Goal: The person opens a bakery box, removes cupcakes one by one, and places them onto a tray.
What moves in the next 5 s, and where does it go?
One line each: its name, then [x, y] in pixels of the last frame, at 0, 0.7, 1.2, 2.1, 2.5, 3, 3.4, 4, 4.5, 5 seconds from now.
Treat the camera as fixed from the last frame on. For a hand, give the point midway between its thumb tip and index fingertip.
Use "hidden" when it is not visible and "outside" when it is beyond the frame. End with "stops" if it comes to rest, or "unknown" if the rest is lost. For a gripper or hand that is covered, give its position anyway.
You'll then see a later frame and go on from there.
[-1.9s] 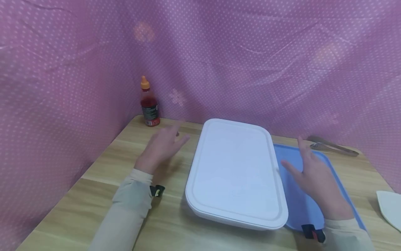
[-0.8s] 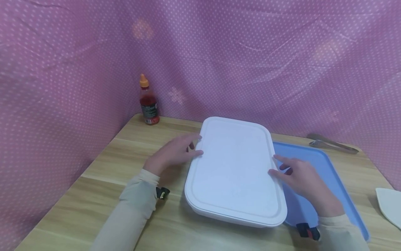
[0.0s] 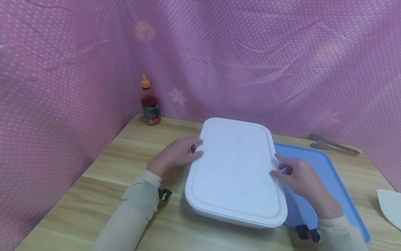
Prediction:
white rectangular box lid: [236, 167] [236, 167] [236, 167] [223, 158] [208, 153] [189, 155] [176, 156] [161, 158] [155, 157] [146, 159]
left hand: [201, 147] [199, 148] [197, 146] [184, 132] [169, 130] [150, 136] [140, 137] [124, 141] [119, 143] [108, 144]
right hand: [269, 164] [271, 161] [272, 160] [261, 157] [247, 151] [226, 152] [212, 155] [195, 158] [188, 160] [178, 164]

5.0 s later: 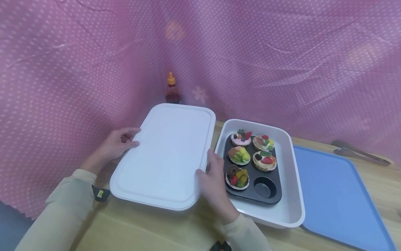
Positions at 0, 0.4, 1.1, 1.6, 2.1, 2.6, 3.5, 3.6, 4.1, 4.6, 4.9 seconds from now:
white rectangular box lid: [170, 152] [164, 154] [157, 162] [159, 165] [160, 167] [164, 164] stops
left hand: [137, 136] [132, 138] [127, 146] [131, 149] [133, 150] [136, 152] [136, 151] [137, 150] [138, 146] [169, 137] [191, 137]
right hand: [201, 159] [193, 161] [184, 170] [186, 172] [187, 175] [190, 175] [187, 174] [186, 174] [179, 173] [209, 153] [233, 144]

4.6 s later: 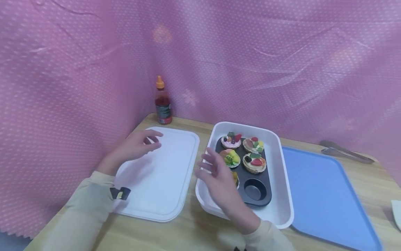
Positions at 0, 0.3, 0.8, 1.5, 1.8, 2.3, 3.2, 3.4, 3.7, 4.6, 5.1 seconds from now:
left hand: [158, 141] [180, 140] [204, 144] [208, 153] stops
right hand: [197, 157] [222, 146] [243, 128] [240, 120] [237, 120] [233, 122] [230, 130] [229, 131] [229, 132] [228, 135] [226, 136]

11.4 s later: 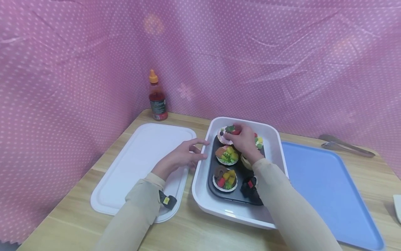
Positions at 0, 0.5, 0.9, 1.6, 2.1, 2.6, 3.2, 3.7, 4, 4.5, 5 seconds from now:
pink frosted cupcake with berries: [227, 135] [228, 133] [235, 132] [251, 133] [258, 133] [284, 129] [302, 134] [302, 141] [298, 144] [296, 147] [296, 148]
right hand: [227, 130] [226, 127] [233, 126] [251, 125] [259, 124] [285, 122] [302, 127] [303, 134] [299, 137] [295, 140] [296, 141]

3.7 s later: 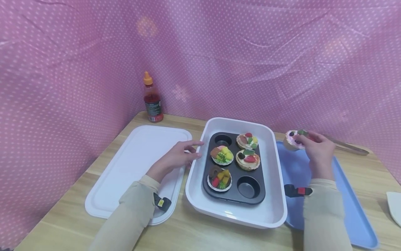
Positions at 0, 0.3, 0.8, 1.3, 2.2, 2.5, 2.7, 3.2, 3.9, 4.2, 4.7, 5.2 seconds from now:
pink frosted cupcake with berries: [296, 140] [291, 144] [290, 147] stops
right hand: [297, 133] [293, 136] [290, 140] [291, 140] [296, 138] [300, 133] [304, 129] [302, 121] [262, 111] [250, 115] [245, 121] [247, 125]

